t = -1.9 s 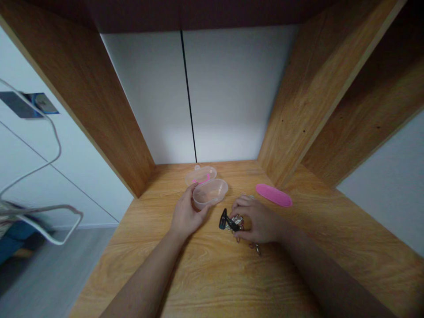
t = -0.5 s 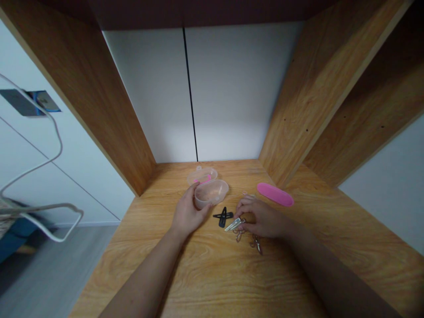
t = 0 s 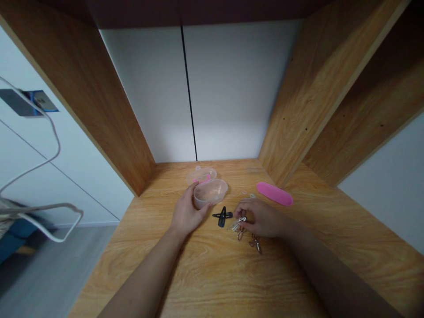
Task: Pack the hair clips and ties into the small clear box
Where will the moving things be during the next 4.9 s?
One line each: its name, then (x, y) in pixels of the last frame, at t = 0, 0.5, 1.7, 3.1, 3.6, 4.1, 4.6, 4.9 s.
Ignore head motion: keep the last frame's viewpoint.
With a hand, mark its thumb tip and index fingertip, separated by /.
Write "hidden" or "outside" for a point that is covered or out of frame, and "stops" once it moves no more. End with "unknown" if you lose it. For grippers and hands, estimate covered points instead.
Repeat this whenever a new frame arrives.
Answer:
small clear plastic box: (209, 189) (209, 190) (211, 190) (211, 190) (220, 195) (222, 197) (210, 189) (211, 189)
black snap hair clips: (223, 216) (223, 216) (224, 221) (223, 218) (228, 199) (228, 207) hidden hidden
left hand: (209, 203)/(199, 182) (209, 203)/(199, 182) (209, 204)/(201, 181) (210, 205)/(201, 182) (219, 214)/(213, 187) (219, 215)/(215, 188) (209, 203)/(199, 181) (210, 204)/(200, 181)
right hand: (242, 224)/(237, 219) (236, 219)/(236, 216) (228, 223)/(222, 221) (231, 215)/(224, 217) (236, 198)/(235, 198) (235, 199)/(231, 199) (246, 223)/(243, 217) (247, 223)/(241, 221)

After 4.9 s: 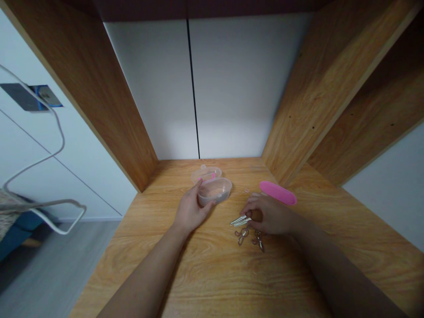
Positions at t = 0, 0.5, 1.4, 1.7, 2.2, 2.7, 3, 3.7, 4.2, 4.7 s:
small clear plastic box: (214, 187) (214, 187) (214, 187) (214, 187) (223, 195) (226, 198) (227, 197) (214, 188) (222, 194) (227, 200)
black snap hair clips: hidden hidden hidden hidden (234, 203) (232, 210) (230, 211) hidden hidden (238, 211)
long silver hair clips: (240, 220) (232, 212) (232, 214) (233, 213) (236, 193) (232, 200) (229, 202) (215, 191) (224, 199) (229, 207)
metal bow hair clip: (242, 235) (242, 235) (242, 235) (242, 235) (242, 235) (242, 235) (242, 235) (241, 233) (237, 201) (231, 199)
left hand: (213, 201)/(203, 179) (213, 202)/(203, 179) (213, 202)/(204, 180) (213, 202)/(204, 180) (221, 212)/(216, 185) (223, 218)/(220, 188) (223, 217)/(221, 188) (213, 201)/(203, 179) (220, 211)/(215, 184) (224, 219)/(221, 189)
right hand: (250, 222)/(244, 219) (239, 217)/(234, 217) (237, 218)/(233, 217) (238, 217)/(235, 215) (243, 197)/(242, 194) (238, 204)/(237, 200) (235, 206)/(235, 203) (244, 239)/(241, 227) (238, 206)/(235, 199) (238, 201)/(234, 199)

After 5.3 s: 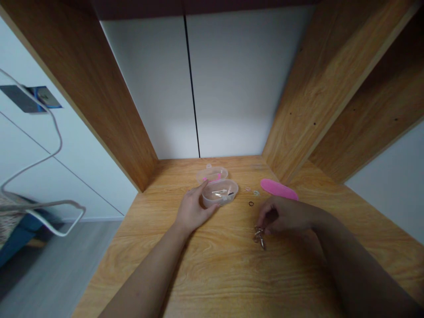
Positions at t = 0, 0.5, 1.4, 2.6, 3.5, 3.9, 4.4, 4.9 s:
small clear plastic box: (219, 189) (218, 189) (225, 195) (225, 194) (220, 190) stops
black snap hair clips: (229, 194) (229, 194) (231, 207) (235, 203) (231, 197) (231, 197) hidden hidden
long silver hair clips: (221, 193) (220, 193) (228, 203) hidden hidden hidden hidden hidden
metal bow hair clip: (260, 236) (251, 233) (232, 197) (225, 203) (221, 198) stops
pink oval tray: (279, 190) (279, 190) (279, 190) (274, 187) (266, 188) stops
left hand: (216, 204)/(209, 181) (216, 204)/(209, 180) (224, 214)/(219, 186) (222, 212)/(216, 185) (216, 207)/(210, 182) stops
right hand: (266, 236)/(258, 228) (257, 235)/(253, 228) (239, 199)/(236, 194) (266, 178)/(260, 169) (266, 188)/(261, 181) (266, 188)/(262, 181) (265, 185)/(266, 181) (266, 188)/(265, 183)

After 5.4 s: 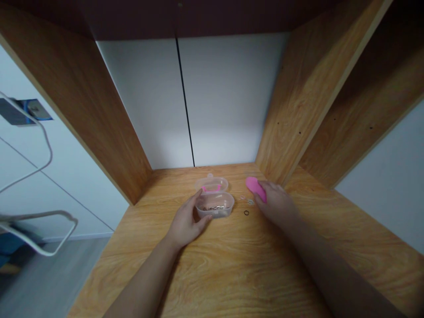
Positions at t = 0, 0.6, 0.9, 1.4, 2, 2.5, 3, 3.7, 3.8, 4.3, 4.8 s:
pink oval tray: (256, 188) (220, 210) (222, 208) (215, 202) stops
left hand: (209, 216)/(203, 190) (218, 224)/(211, 194) (217, 224)/(212, 194) (211, 215)/(207, 192) (208, 206)/(207, 193) (205, 205)/(204, 194) stops
right hand: (257, 193)/(258, 183) (224, 223)/(218, 207) (229, 217)/(221, 210) (233, 213)/(222, 205) (231, 215)/(222, 209) (255, 196)/(253, 197) (249, 199)/(250, 201) (255, 194)/(252, 195) (257, 195)/(253, 196) (252, 197)/(251, 197) (252, 200)/(252, 200)

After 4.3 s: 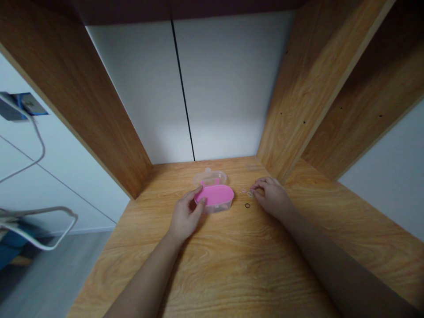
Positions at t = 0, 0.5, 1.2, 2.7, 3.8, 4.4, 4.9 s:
small elastic hair ties: (250, 194) (250, 195) (250, 196) (244, 200) stops
right hand: (253, 190)/(252, 190) (253, 193)/(253, 193) (256, 197)/(256, 197) (244, 200)/(242, 200) (241, 202)/(241, 200) (244, 196)/(238, 196) (258, 189)/(253, 187)

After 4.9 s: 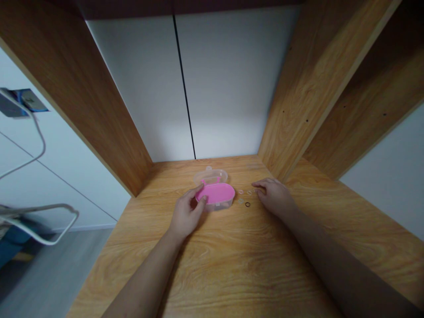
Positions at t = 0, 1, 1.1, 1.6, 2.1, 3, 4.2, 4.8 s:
right hand: (259, 188)/(254, 186) (251, 191)/(247, 190) (252, 191)/(247, 191) (249, 198)/(249, 199) (251, 198)/(252, 200) (252, 201)/(252, 202) (249, 195)/(244, 194) (246, 191)/(245, 192)

